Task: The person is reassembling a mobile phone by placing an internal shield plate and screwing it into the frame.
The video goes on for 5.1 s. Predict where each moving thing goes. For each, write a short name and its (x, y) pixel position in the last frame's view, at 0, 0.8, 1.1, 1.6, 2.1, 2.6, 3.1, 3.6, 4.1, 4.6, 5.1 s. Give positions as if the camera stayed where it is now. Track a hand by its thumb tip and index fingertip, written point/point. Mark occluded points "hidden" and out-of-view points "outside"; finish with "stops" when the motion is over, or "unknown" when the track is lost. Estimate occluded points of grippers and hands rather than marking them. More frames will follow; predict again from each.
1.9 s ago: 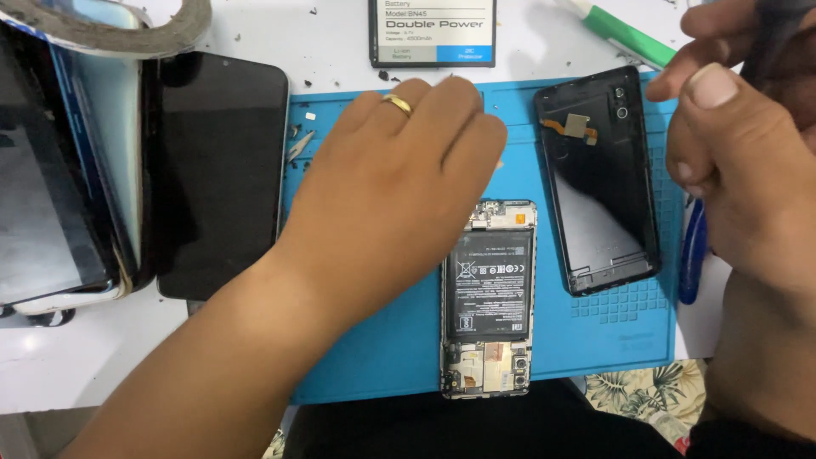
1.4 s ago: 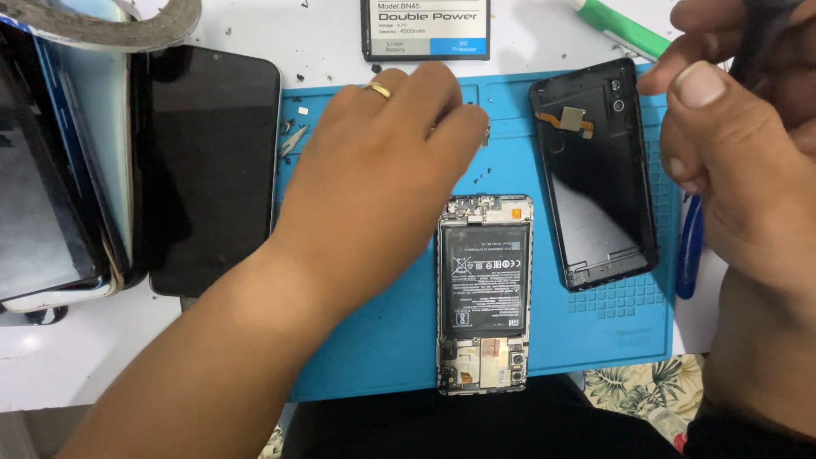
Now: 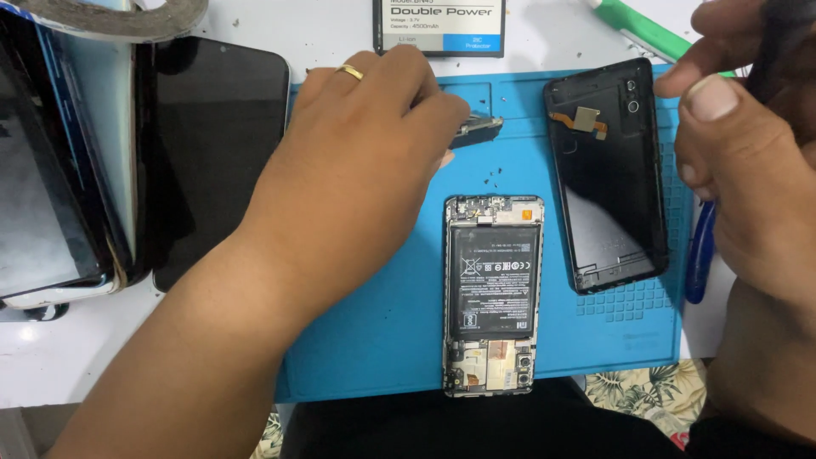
black and yellow screwdriver: (773, 51) (630, 182) (625, 182) (569, 207) (554, 221) (561, 226) (671, 120) (677, 92) (663, 97) (668, 115) (674, 154)
dark shield plate: (469, 131) (529, 185) (518, 190) (496, 211) stops
tiny screw: hidden hidden hidden hidden hidden hidden hidden (512, 172) (503, 172) (508, 183) (509, 204)
left hand: (413, 138)/(427, 141) (497, 202)/(525, 176) (484, 199)/(500, 177) (460, 202)/(414, 235) (455, 208)/(414, 234) (428, 205)/(420, 235) (454, 210)/(426, 227) (455, 215)/(430, 232) (458, 216)/(436, 228) (468, 222)/(455, 208) (500, 217)/(474, 228)
right hand: (703, 98)/(702, 33) (570, 205)/(562, 157) (563, 204)/(556, 163) (549, 220)/(534, 202) (557, 236)/(532, 193) (555, 227)/(527, 205) (631, 172)/(630, 172) (625, 87)/(600, 105) (608, 90)/(585, 112) (644, 100)/(610, 112) (689, 132)/(637, 123)

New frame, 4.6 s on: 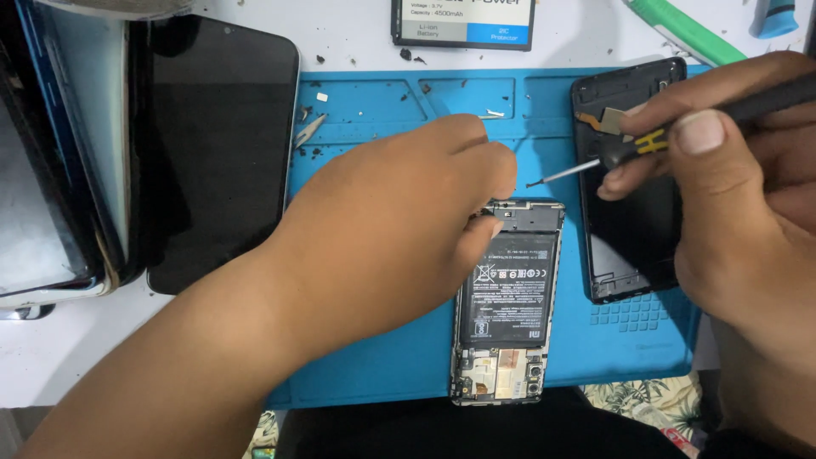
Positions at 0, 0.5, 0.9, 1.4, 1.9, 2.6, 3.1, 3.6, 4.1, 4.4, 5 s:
black and yellow screwdriver: (714, 120) (716, 162) (719, 171) (720, 176) (717, 179) (712, 184) (688, 194) (638, 269) (671, 233) (673, 240) (673, 240)
tiny screw: (530, 185) (533, 208) (531, 211) (531, 209) (532, 208) (533, 218) (520, 226) hidden hidden hidden hidden
left hand: (485, 225)/(472, 210) (521, 222)/(494, 233) (523, 219)/(504, 232) (522, 216)/(485, 239) (523, 217)/(490, 236) (484, 210)/(458, 221) (477, 202)/(439, 238) (479, 202)/(449, 234) (430, 190)/(460, 185) (454, 192)/(466, 189) (445, 173)/(479, 196)
right hand: (692, 103)/(645, 113) (740, 140)/(674, 126) (744, 148)/(677, 132) (740, 161)/(670, 137) (731, 175)/(678, 141) (674, 178)/(635, 161) (625, 209)/(602, 181) (639, 291)/(596, 220) (615, 266)/(581, 204) (623, 294)/(684, 222) (614, 292)/(625, 216)

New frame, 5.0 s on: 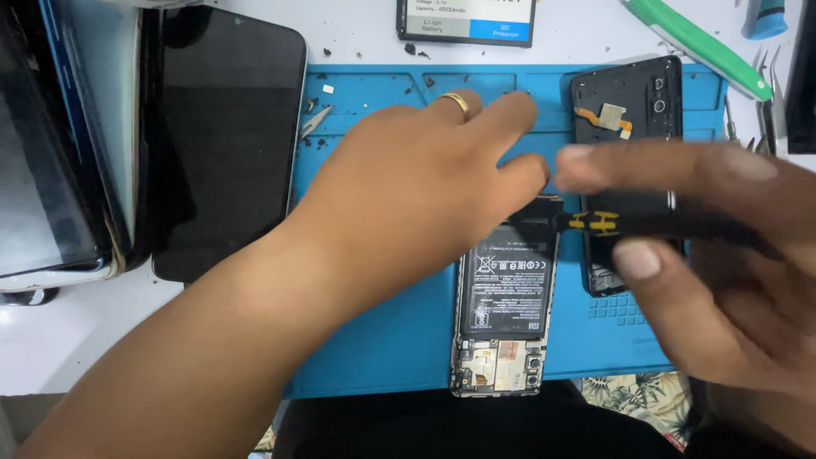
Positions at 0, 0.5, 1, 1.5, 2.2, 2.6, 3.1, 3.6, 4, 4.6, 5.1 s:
black and yellow screwdriver: (669, 224) (621, 258) (722, 189) (741, 183) (735, 189) (732, 188) (724, 189) (679, 178) (658, 211) (664, 188) (637, 223)
tiny screw: hidden hidden (526, 196) (552, 186) (552, 189) (551, 190) (539, 192) (514, 193) hidden hidden hidden
left hand: (448, 164)/(481, 186) (448, 172)/(493, 163) (513, 177)/(532, 169) (532, 164)/(555, 156) (533, 164)/(558, 150) (536, 165)/(561, 146) (515, 135)/(535, 130) (459, 178)/(430, 221) (456, 180)/(434, 214) (420, 190)/(490, 187) (462, 182)/(500, 162)
right hand: (613, 278)/(623, 200) (598, 303)/(594, 241) (755, 188)/(678, 153) (811, 198)/(723, 142) (784, 197)/(720, 147) (777, 210)/(735, 168) (761, 186)/(702, 141) (630, 184)/(607, 150) (602, 230)/(568, 175) (614, 214)/(596, 144) (596, 245)/(619, 159)

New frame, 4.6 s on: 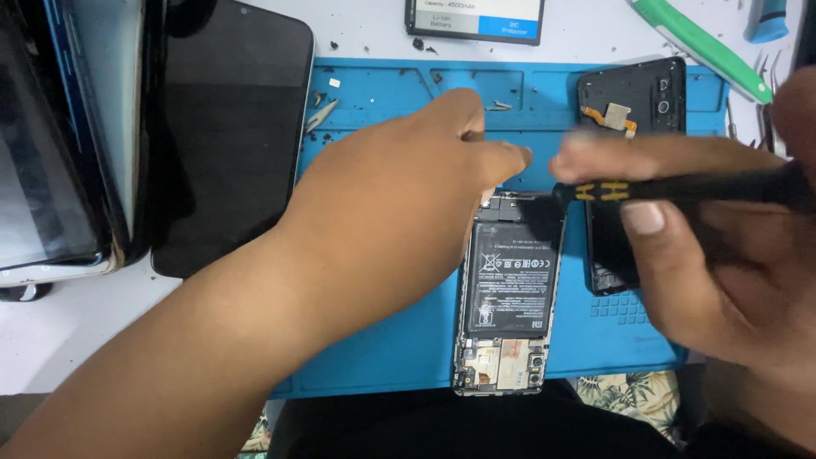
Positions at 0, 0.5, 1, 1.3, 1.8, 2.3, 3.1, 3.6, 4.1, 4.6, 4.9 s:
black and yellow screwdriver: (676, 190) (649, 225) (632, 223) (646, 214) (664, 211) (663, 212) (743, 186) (733, 186) (733, 186) (713, 168) (705, 163)
tiny screw: hidden hidden hidden hidden hidden hidden (571, 191) (564, 194) (561, 195) (574, 208) (574, 205)
left hand: (428, 189)/(497, 187) (471, 182)/(509, 163) (486, 177)/(481, 196) (473, 182)/(476, 195) (456, 167)/(484, 171) (491, 165)/(516, 146) (552, 176)/(547, 142) (554, 186)/(557, 136) (548, 152)/(555, 132) (489, 193)/(464, 213) (483, 192)/(457, 225)
right hand: (625, 215)/(608, 146) (607, 246)/(633, 161) (618, 248)/(645, 143) (597, 241)/(637, 174) (632, 239)/(706, 145) (600, 224)/(631, 169) outside/(763, 141) (810, 185)/(735, 136) outside/(732, 142) (724, 168)/(686, 143) (723, 129)/(678, 138)

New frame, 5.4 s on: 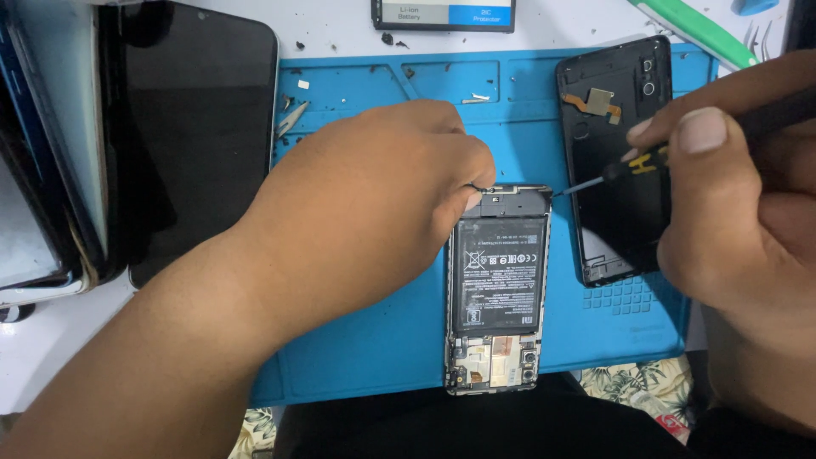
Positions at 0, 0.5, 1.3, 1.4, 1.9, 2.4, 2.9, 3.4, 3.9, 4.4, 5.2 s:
black and yellow screwdriver: (676, 153) (672, 195) (642, 222) (646, 217) (690, 189) (656, 200) (717, 170) (707, 179) (702, 178) (705, 181) (660, 186)
tiny screw: hidden hidden hidden hidden hidden hidden (534, 173) (524, 172) (524, 167) (518, 170) hidden
left hand: (465, 189)/(447, 217) (447, 185)/(424, 226) (407, 176)/(468, 173) (414, 176)/(464, 181) (457, 153)/(485, 165) (486, 121)/(478, 146) (500, 141)/(495, 186) (504, 145)/(514, 191) (506, 147)/(514, 190) (483, 136)/(509, 191) (447, 204)/(416, 228)
right hand: (692, 119)/(657, 128) (641, 225)/(624, 150) (632, 274)/(662, 202) (633, 273)/(662, 207) (665, 223)/(674, 130) (619, 231)/(631, 170) (783, 181)/(710, 126) (765, 200)/(711, 129) (750, 195)/(702, 128) (745, 189)/(706, 125) (607, 196)/(589, 161)

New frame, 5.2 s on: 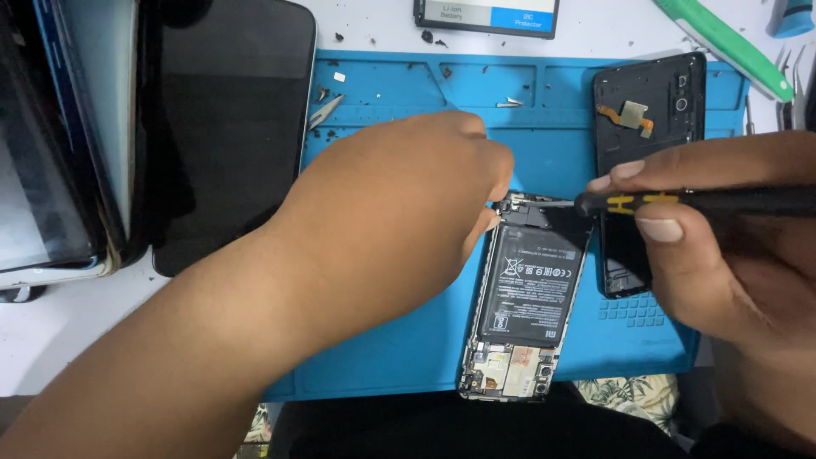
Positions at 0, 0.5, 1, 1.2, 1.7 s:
black and yellow screwdriver: (701, 201) (685, 196) (676, 211) (642, 239) (663, 230)
right hand: (648, 207)/(626, 172) (628, 205)/(610, 169) (628, 235)/(594, 169) (594, 277)/(651, 203) (614, 255)/(609, 185)

